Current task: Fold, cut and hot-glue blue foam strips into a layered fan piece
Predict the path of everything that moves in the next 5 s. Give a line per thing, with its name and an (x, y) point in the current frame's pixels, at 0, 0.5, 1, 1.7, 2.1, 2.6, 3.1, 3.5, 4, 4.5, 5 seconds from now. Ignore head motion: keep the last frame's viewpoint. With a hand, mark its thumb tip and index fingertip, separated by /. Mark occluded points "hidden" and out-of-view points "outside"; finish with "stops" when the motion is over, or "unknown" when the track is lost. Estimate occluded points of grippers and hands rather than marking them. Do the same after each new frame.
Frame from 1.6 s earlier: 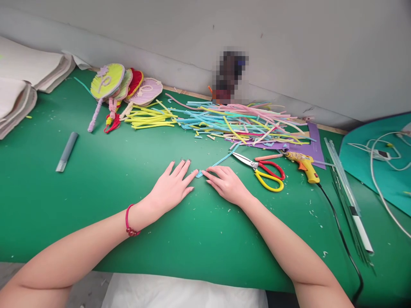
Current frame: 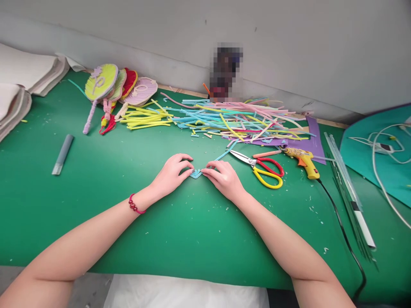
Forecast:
scissors with red and yellow handles: (259, 168) (259, 168) (258, 167) (274, 172) (262, 185) (250, 188) (247, 189) (244, 187) (244, 184) (244, 181) (242, 180)
left hand: (193, 170)/(194, 171) (193, 170)/(195, 170) (196, 177)/(195, 172) (194, 178)/(194, 173) (199, 187)/(200, 170) (207, 203)/(201, 179) (212, 196)/(201, 172) stops
right hand: (206, 173)/(202, 172) (207, 172)/(203, 170) (267, 174)/(261, 164) (268, 178)/(280, 175) (256, 183)/(263, 200) (241, 190)/(261, 202) (238, 190)/(257, 201) (235, 193)/(254, 197) (237, 193)/(254, 191) (239, 191)/(256, 187) (237, 190)/(253, 187)

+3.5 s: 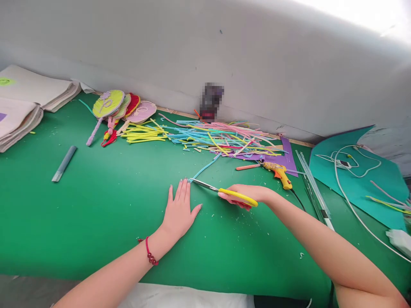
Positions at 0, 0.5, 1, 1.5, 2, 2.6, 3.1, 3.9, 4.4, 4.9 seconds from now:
scissors with red and yellow handles: (225, 193) (226, 191) (226, 189) (225, 188) (225, 189) (226, 190) (226, 189) (225, 191) (225, 191) (227, 185)
right hand: (217, 198)/(235, 203) (220, 199)/(235, 198) (222, 198)/(237, 195) (221, 197)/(235, 195) (219, 198)/(237, 192) (219, 199)/(236, 194) (219, 196)/(238, 194) (215, 196)/(235, 197) (215, 195)/(235, 198) (218, 191)/(237, 191)

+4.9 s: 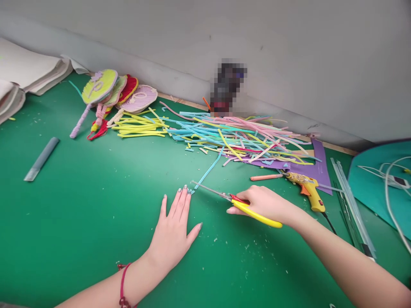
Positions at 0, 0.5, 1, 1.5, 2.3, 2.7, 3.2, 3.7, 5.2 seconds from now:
scissors with red and yellow handles: (238, 204) (255, 199) (279, 193) stops
long light blue strip: (209, 170) (209, 170) (209, 170) (209, 170) (205, 169) (204, 170) (208, 168) (216, 185) (204, 197)
left hand: (200, 222)/(192, 193) (197, 220)/(193, 193) (196, 219)/(193, 193) (192, 230)/(194, 229) (180, 194)/(179, 190) (184, 191)/(183, 191) (181, 189)/(184, 189) (175, 188)/(183, 177) (180, 189)/(188, 176)
right hand: (225, 210)/(250, 212) (250, 205)/(265, 210) (274, 199)/(289, 200) (233, 182)/(219, 178) (214, 174)/(209, 179) (215, 176)/(207, 180) (217, 178)/(208, 181) (221, 196)/(212, 199) (203, 199)/(198, 201)

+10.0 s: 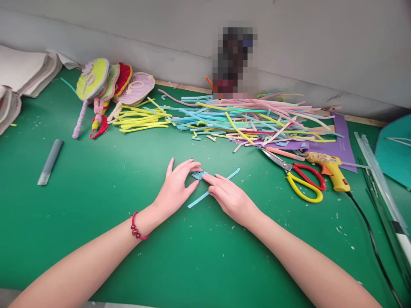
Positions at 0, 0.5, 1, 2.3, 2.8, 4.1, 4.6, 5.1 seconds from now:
long light blue strip: (213, 189) (213, 189) (216, 188) (207, 191) (215, 185) (220, 178) (229, 172) (213, 194)
left hand: (197, 180)/(201, 166) (197, 180)/(200, 166) (193, 178)/(198, 167) (191, 188)/(191, 188) (172, 167)/(168, 171) (196, 187)/(195, 183) (197, 188)/(193, 190) (193, 189)/(200, 187)
right hand: (214, 193)/(207, 194) (214, 193)/(207, 195) (218, 190)/(212, 191) (215, 195)/(215, 198) (220, 188)/(219, 191) (228, 180)/(225, 183) (232, 182)/(229, 186) (217, 194)/(213, 199)

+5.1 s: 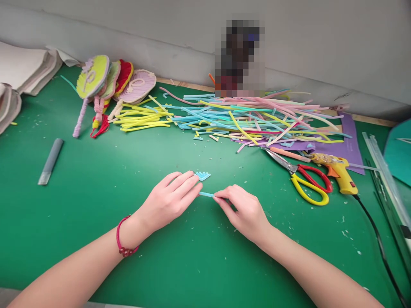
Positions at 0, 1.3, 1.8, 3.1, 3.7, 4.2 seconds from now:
left hand: (196, 191)/(202, 189) (208, 213)/(205, 198) (214, 214)/(209, 188) (215, 217)/(217, 192) (208, 202)/(211, 178) (208, 202)/(210, 178)

